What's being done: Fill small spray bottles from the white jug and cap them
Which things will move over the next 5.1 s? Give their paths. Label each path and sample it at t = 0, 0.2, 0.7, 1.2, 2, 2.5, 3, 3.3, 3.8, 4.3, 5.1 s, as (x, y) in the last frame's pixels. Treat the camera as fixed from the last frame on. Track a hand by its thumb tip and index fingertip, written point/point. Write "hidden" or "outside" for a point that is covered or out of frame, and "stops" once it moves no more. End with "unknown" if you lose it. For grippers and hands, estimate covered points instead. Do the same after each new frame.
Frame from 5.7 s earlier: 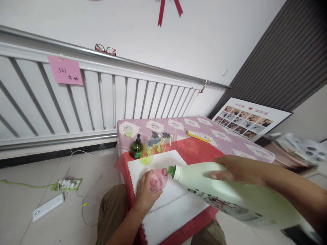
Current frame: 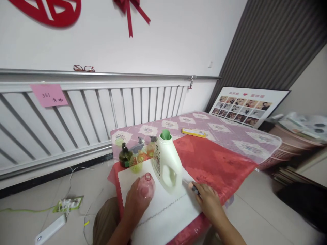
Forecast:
gray and pink spray head with tube: (195, 189) (207, 186) (220, 187) (187, 171) (155, 171) (154, 168) (151, 172) (148, 173) (146, 173) stops
right hand: (197, 192)/(191, 184) (206, 188)/(203, 181) (211, 186)/(212, 180) (180, 174)/(180, 174) (152, 176)/(153, 176) (151, 174)/(153, 174) (151, 177)/(151, 177) (150, 179)/(149, 178) (148, 178)/(147, 175) (148, 178)/(145, 176) (147, 179)/(143, 175)

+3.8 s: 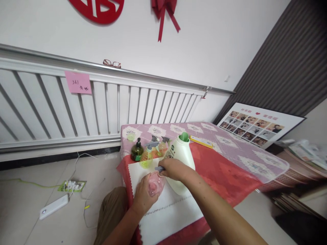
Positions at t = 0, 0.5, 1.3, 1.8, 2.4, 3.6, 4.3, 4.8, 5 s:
gray and pink spray head with tube: (160, 169) (160, 171) (159, 170) (158, 172) (165, 170) (170, 172) (172, 176) (171, 174) (169, 174)
left hand: (155, 192)/(151, 173) (154, 193)/(151, 174) (153, 192)/(150, 174) (158, 177)/(155, 169) (160, 177)/(158, 171) (157, 198)/(152, 175) (158, 201)/(155, 178) (157, 199)/(154, 177) (157, 198)/(154, 177)
right hand: (162, 174)/(161, 172) (163, 174)/(160, 172) (161, 175)/(157, 171) (160, 176)/(158, 172) (175, 174)/(175, 178) (162, 177)/(163, 173) (163, 181)/(163, 177) stops

